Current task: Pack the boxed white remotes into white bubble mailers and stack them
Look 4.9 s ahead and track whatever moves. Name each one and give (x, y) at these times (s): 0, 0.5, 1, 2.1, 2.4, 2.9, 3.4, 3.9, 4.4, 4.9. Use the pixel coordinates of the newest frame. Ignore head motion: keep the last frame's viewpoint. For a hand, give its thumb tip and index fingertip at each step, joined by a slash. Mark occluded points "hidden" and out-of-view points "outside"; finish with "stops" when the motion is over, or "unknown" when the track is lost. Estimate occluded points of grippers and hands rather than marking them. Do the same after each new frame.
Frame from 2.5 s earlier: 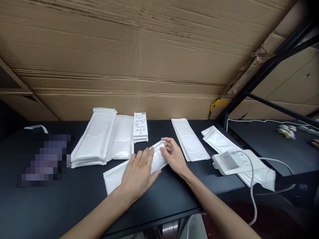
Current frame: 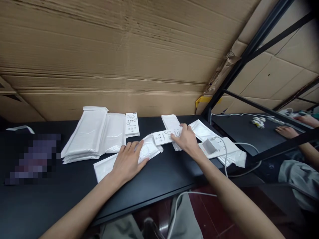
white bubble mailer: (129, 158) (129, 158) (129, 159) (127, 158) (127, 159) (128, 159) (139, 155) (115, 130) stops
white bubble mailer: (171, 124) (171, 124) (171, 124) (171, 124) (171, 124) (171, 124) (171, 124) (184, 133) (183, 138) (176, 140)
boxed white remote: (167, 136) (166, 140) (163, 141) hidden hidden hidden hidden hidden hidden hidden
left hand: (146, 156)/(143, 141) (146, 156)/(144, 143) (147, 157)/(144, 145) (146, 157)/(144, 145) (146, 157)/(145, 145) (146, 158)/(147, 146) (144, 158)/(142, 144) (125, 126)/(115, 123) (134, 132)/(131, 127) (138, 136)/(138, 133)
right hand: (173, 134)/(181, 125) (169, 138)/(175, 129) (168, 140)/(172, 133) (157, 144)/(156, 140) (153, 145)/(153, 140) (148, 151)/(147, 149) (160, 130)/(158, 127) (169, 132)/(173, 127) (167, 131)/(168, 132) (163, 136)/(164, 133)

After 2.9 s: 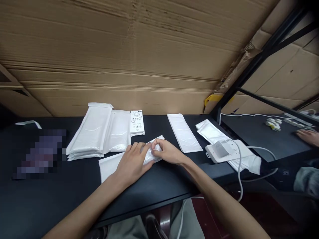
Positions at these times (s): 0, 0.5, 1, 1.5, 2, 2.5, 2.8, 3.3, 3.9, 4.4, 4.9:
white bubble mailer: (133, 159) (144, 156) (119, 128) stops
white bubble mailer: (184, 133) (184, 133) (186, 133) (181, 136) (176, 138) (178, 140) (160, 153) (150, 155) (150, 149) (153, 156) (143, 158)
left hand: (152, 159)/(152, 146) (149, 159)/(148, 144) (131, 125)/(120, 121) (140, 131)/(136, 125) (143, 135)/(144, 131) (154, 140)/(149, 131) (166, 154)/(167, 147) (164, 154)/(162, 141) (164, 151)/(160, 133) (164, 153)/(161, 135) (160, 155)/(159, 145)
right hand: (154, 151)/(153, 150) (166, 130)/(165, 126) (176, 132)/(180, 127) (174, 131)/(174, 132) (170, 136)/(171, 132) (169, 136)/(172, 128) (166, 134)/(165, 130) (164, 136)/(164, 133) (168, 135)/(164, 130) (167, 134)/(166, 128) (157, 133)/(155, 127)

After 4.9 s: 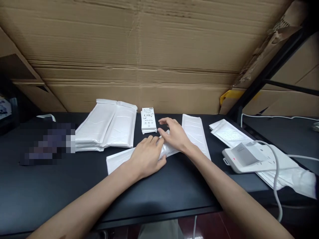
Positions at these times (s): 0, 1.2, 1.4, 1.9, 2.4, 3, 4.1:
boxed white remote: (148, 119) (185, 133) (186, 132) (188, 128) (186, 126) (180, 135) (175, 137)
left hand: (164, 154)/(163, 143) (163, 152)/(161, 136) (164, 155)/(163, 139) (163, 154)/(159, 138) (163, 153)/(158, 138) (164, 153)/(160, 135) (165, 154)/(161, 136)
right hand: (160, 129)/(159, 122) (187, 127)/(192, 118) (189, 129)/(195, 118) (190, 126)/(204, 115) (189, 124)/(204, 113) (183, 132)/(194, 117) (186, 128)/(184, 123)

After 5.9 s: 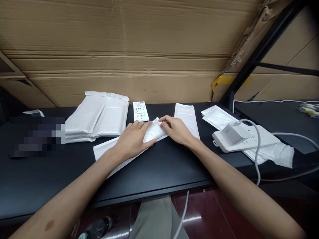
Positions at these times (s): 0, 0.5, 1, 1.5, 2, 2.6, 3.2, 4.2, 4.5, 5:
white bubble mailer: (132, 144) (132, 144) (134, 144) (134, 144) (146, 138) (110, 113) (113, 114) stops
white bubble mailer: (187, 120) (187, 120) (187, 120) (187, 120) (187, 120) (186, 122) (164, 135) (154, 137) stops
left hand: (155, 139)/(152, 123) (156, 140)/(154, 123) (158, 141)/(154, 116) (158, 141)/(156, 119) (154, 139)/(153, 125) (124, 109)/(115, 105) (151, 123)/(152, 121) (157, 139)/(159, 130) (161, 140)/(158, 126) (159, 139)/(158, 124)
right hand: (163, 123)/(158, 122) (159, 126)/(155, 123) (157, 134)/(160, 132) (158, 132)/(155, 130) (182, 110)/(180, 110) (180, 117)/(179, 117) (171, 125)/(162, 125) (170, 121)/(169, 119) (171, 121)/(168, 117) (171, 120)/(167, 116)

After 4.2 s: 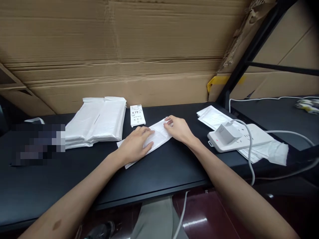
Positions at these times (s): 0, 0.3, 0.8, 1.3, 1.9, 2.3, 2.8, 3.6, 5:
white bubble mailer: (148, 141) (147, 140) (148, 138) (151, 138) (149, 136) (135, 150) (135, 147) (128, 148) (129, 149)
boxed white remote: (137, 116) (137, 116) (137, 116) (137, 116) (137, 116) (137, 116) (136, 115) (174, 120) (175, 116)
left hand: (153, 142)/(155, 133) (156, 143)/(154, 129) (155, 142)/(154, 127) (155, 144)/(152, 126) (153, 142)/(153, 128) (157, 145)/(154, 131) (156, 146)/(155, 133) (150, 138)/(147, 128) (148, 143)/(146, 127)
right hand: (166, 124)/(165, 121) (166, 124)/(163, 120) (166, 123)/(162, 119) (172, 119)/(168, 118) (168, 119)/(166, 121) (158, 128)/(157, 129) (139, 124)/(136, 114) (167, 126)/(174, 112) (181, 114)/(193, 104)

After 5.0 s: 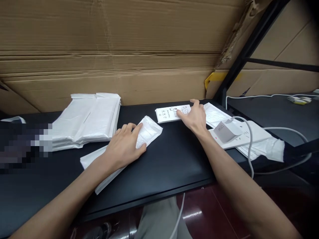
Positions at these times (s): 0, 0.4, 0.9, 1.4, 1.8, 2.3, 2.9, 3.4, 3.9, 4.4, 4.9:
white bubble mailer: (123, 151) (125, 150) (127, 145) (127, 146) (127, 146) (126, 146) (127, 148) (126, 148) (127, 147) stops
boxed white remote: (173, 114) (167, 119) (163, 121) (162, 121) (160, 121) (158, 123) (157, 123) hidden hidden hidden hidden
left hand: (145, 142)/(142, 125) (147, 142)/(144, 126) (147, 142)/(145, 127) (147, 142)/(145, 128) (147, 142)/(146, 128) (147, 142)/(145, 128) (147, 141)/(145, 127) (147, 140)/(145, 126) (147, 141)/(145, 127) (147, 141)/(148, 126) (150, 143)/(149, 122)
right hand: (178, 111)/(191, 101) (171, 116)/(181, 103) (168, 119)/(172, 108) (170, 117)/(173, 111) (168, 118)/(169, 111) (166, 118)/(166, 113) (165, 119)/(161, 117) (161, 122)/(156, 121) (157, 125)/(152, 122) (153, 128)/(149, 126) (151, 130)/(150, 127)

